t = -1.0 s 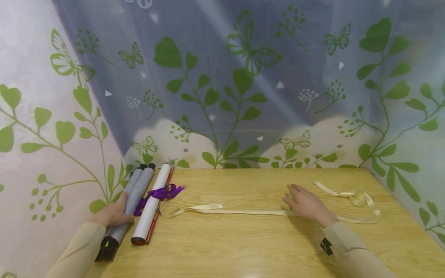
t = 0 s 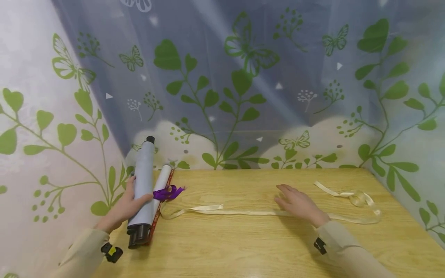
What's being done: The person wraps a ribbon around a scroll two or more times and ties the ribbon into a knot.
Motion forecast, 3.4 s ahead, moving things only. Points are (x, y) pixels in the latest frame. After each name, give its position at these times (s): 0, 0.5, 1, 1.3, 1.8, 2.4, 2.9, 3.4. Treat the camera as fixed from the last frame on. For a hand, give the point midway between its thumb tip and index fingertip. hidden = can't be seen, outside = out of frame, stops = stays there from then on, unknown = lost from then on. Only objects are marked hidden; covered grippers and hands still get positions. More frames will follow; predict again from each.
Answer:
grey-blue double scroll with dark ends: (143, 190) (166, 190) (193, 195) (204, 195) (229, 199) (248, 202) (256, 204) (262, 208)
left hand: (147, 182) (169, 182) (194, 188) (205, 187) (229, 193) (246, 195) (249, 193) (256, 198)
right hand: (274, 188) (272, 187) (268, 189) (263, 191) (249, 197) (247, 188) (256, 190) (262, 199)

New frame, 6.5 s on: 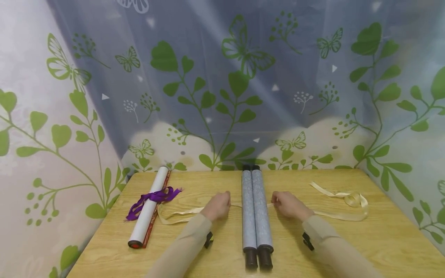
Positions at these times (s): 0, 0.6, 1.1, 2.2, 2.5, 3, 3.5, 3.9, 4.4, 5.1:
cream satin ribbon: (270, 204) (271, 203) (267, 193) (247, 173) (248, 173) (248, 176) (251, 181) (252, 180) (252, 181) (252, 185)
left hand: (228, 201) (226, 195) (238, 179) (245, 168) (248, 171) (242, 168) (246, 178) (248, 183) (251, 185) (227, 171)
right hand: (272, 200) (278, 200) (265, 181) (244, 173) (245, 173) (248, 172) (250, 170) (250, 171) (251, 168) (286, 156)

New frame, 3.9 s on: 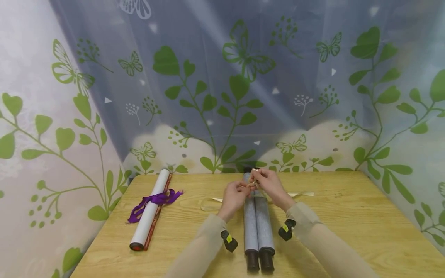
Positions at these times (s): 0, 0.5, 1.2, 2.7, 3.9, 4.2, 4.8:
cream satin ribbon: (253, 182) (253, 183) (253, 187) (254, 198) stops
left hand: (249, 185) (252, 187) (228, 173) (185, 188) (216, 198) (229, 197) (224, 193)
right hand: (251, 173) (252, 170) (287, 158) (328, 173) (287, 196) (281, 206) (284, 206)

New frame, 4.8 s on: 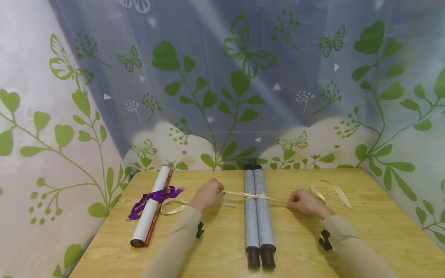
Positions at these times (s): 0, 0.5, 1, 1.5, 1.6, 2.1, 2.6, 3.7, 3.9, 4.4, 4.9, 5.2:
left hand: (225, 190) (223, 170) (239, 166) (244, 169) (243, 170) (240, 168) (242, 171) (246, 176) (247, 176) (242, 176) (243, 187) (243, 189)
right hand: (285, 203) (292, 194) (295, 169) (299, 155) (291, 153) (253, 134) (252, 163) (242, 167) (240, 168) (249, 161) stops

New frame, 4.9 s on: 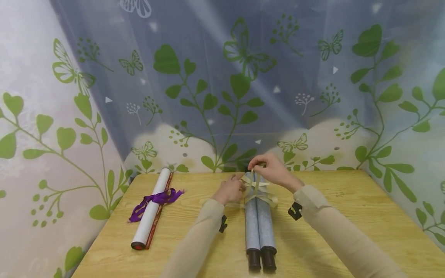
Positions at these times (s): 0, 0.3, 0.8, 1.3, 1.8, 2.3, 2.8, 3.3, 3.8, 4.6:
left hand: (243, 189) (243, 190) (241, 184) (224, 155) (209, 149) (257, 178) (260, 191) (250, 204) (265, 206) (248, 166)

